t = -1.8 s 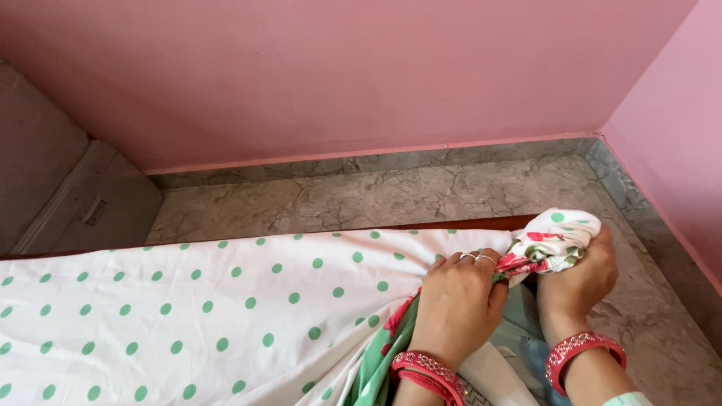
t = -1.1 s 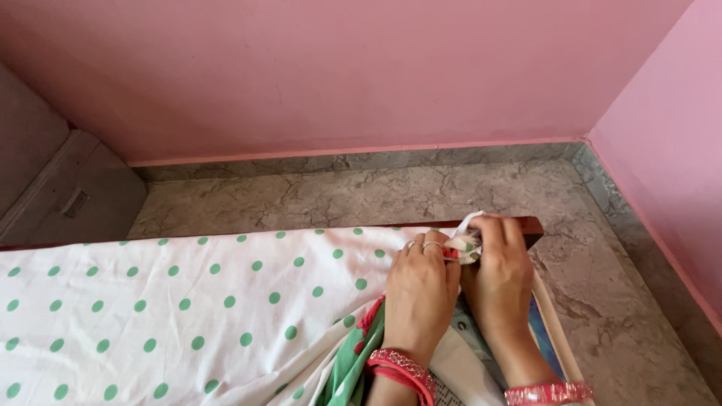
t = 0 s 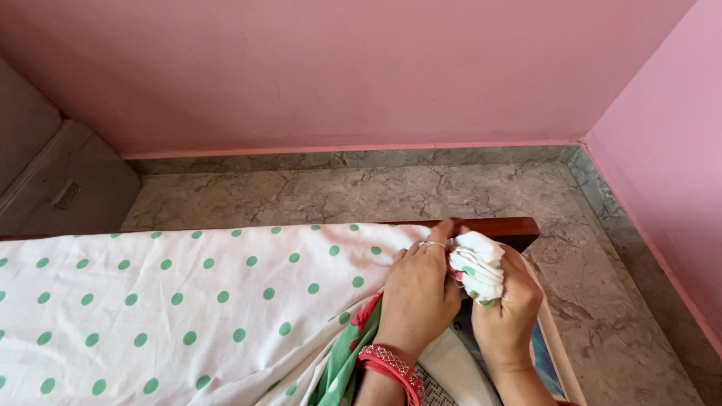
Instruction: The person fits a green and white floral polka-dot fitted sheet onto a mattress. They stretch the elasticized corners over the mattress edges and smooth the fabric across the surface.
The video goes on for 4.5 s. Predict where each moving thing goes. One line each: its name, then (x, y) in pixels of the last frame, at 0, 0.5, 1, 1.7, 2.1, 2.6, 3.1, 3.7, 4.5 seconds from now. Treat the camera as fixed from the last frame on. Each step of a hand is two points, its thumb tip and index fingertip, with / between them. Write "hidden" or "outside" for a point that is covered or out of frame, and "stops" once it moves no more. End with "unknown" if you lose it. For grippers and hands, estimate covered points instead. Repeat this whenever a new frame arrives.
green and white floral polka-dot fitted sheet: (209, 314) (206, 317) (203, 313) (190, 318) (187, 326) (186, 324) (188, 323) (150, 336) (68, 386)
left hand: (447, 277)/(449, 227) (421, 259)/(429, 235) (416, 261)/(429, 243) (319, 243)/(323, 226) (430, 249)/(426, 213) (425, 249)/(409, 247) (391, 222)/(388, 237) (304, 217)/(305, 247) (351, 280)/(344, 291)
right hand: (473, 261)/(468, 237) (457, 261)/(468, 228) (431, 258)/(443, 221) (426, 255)/(434, 227) (429, 254)/(433, 223) (434, 249)/(434, 230) (431, 250)/(432, 227) (430, 252)/(431, 226) (423, 254)/(424, 227)

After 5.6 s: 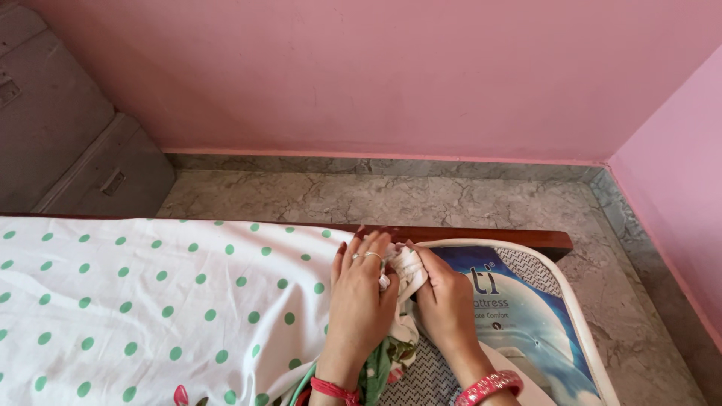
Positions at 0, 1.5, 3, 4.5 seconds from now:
green and white floral polka-dot fitted sheet: (180, 314) (162, 316) (150, 314) (120, 321)
left hand: (390, 270)/(382, 234) (382, 267)/(364, 253) (340, 244)/(358, 251) (308, 256)/(325, 248)
right hand: (418, 269)/(409, 241) (399, 276)/(393, 246) (388, 269)/(377, 236) (327, 326)/(321, 275)

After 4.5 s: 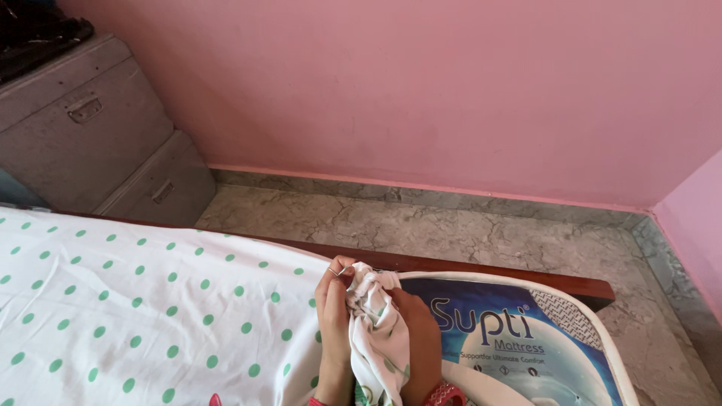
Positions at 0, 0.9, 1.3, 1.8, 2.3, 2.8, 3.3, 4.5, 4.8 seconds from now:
green and white floral polka-dot fitted sheet: (175, 318) (73, 383) outside outside outside outside outside outside outside
left hand: (340, 278)/(356, 272) (371, 286)/(354, 271) (387, 394)/(346, 338) outside outside outside outside outside outside
right hand: (351, 349)/(351, 298) (365, 361)/(368, 305) outside/(400, 403) outside outside outside outside outside outside

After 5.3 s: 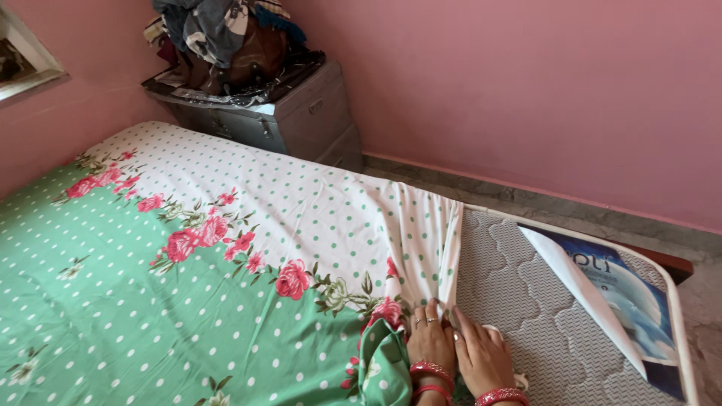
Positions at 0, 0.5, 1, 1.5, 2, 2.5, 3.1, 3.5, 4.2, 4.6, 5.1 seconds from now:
green and white floral polka-dot fitted sheet: (203, 276) (220, 276) (240, 265) (305, 257) (332, 232) (316, 229) (310, 233) (312, 238) (371, 229) (378, 227) (389, 193)
left hand: (446, 324)/(433, 304) (469, 316)/(450, 292) (457, 287)/(457, 256) (475, 238)/(448, 217) (497, 236)/(467, 213) (495, 234)/(467, 207) (494, 229)/(467, 205) (496, 225)/(466, 204) (453, 180)/(440, 182) (450, 183)/(458, 192) (449, 155)/(458, 158)
right hand: (458, 336)/(459, 311) (488, 335)/(482, 321) (493, 325)/(495, 287) (508, 264)/(501, 232) (519, 254)/(510, 222) (469, 199)/(461, 179) (473, 192)/(463, 176) (473, 192)/(454, 170) (462, 177)/(450, 156) (463, 179)/(454, 157) (455, 183)/(445, 162)

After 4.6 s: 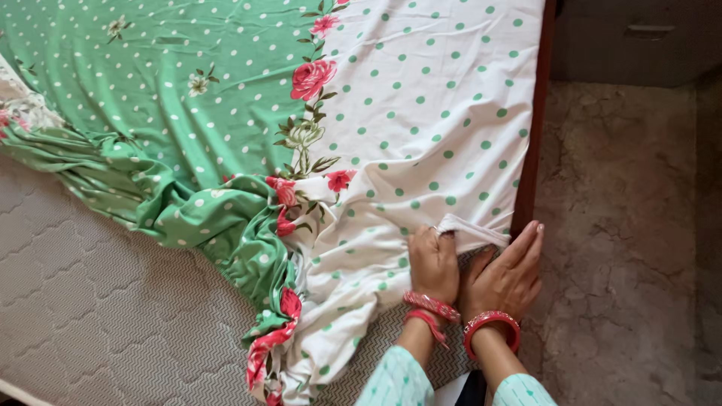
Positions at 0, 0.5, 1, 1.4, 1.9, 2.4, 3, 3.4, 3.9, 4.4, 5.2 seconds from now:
green and white floral polka-dot fitted sheet: (282, 147) (277, 137) (258, 104) (252, 95) (275, 70) (288, 58) outside outside outside outside outside
left hand: (451, 227)/(450, 244) (458, 211)/(476, 229) (397, 189)/(374, 163) (391, 181)/(379, 155) (396, 148)/(387, 135) (347, 253)/(290, 256) (362, 69)/(344, 32) (349, 40)/outside (353, 52)/(334, 5) (351, 43)/(326, 0) (387, 95)/(389, 57)
right hand: (494, 249)/(538, 222) (488, 237)/(530, 209) (471, 168)/(490, 121) (451, 124)/(442, 75) (435, 135)/(414, 82) (438, 122)/(410, 90) (390, 58)/(385, 26) (381, 41)/(375, 10) (380, 32)/outside (377, 47)/(378, 4) (386, 103)/(395, 62)

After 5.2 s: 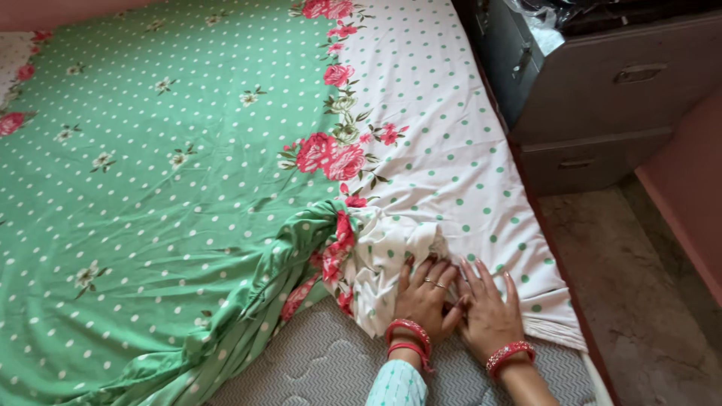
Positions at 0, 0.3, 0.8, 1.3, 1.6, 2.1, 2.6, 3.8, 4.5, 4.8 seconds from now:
green and white floral polka-dot fitted sheet: (259, 186) (269, 188) (289, 185) (301, 180) (305, 172) (307, 175) (311, 167) stops
left hand: (464, 302)/(453, 266) (470, 301)/(451, 262) (501, 298)/(507, 267) (497, 292)/(499, 268) (501, 292)/(500, 258) (499, 281)/(487, 234) (489, 256)/(482, 239) (497, 266)/(489, 226) (497, 258)/(489, 231) (494, 255)/(489, 229)
right hand: (458, 304)/(455, 265) (500, 317)/(527, 268) (512, 299)/(527, 257) (551, 303)/(558, 269) (535, 267)/(531, 249) (503, 235)/(504, 223) (553, 273)/(570, 254) (496, 241)/(502, 210) (547, 234)/(556, 218) (549, 234)/(557, 226)

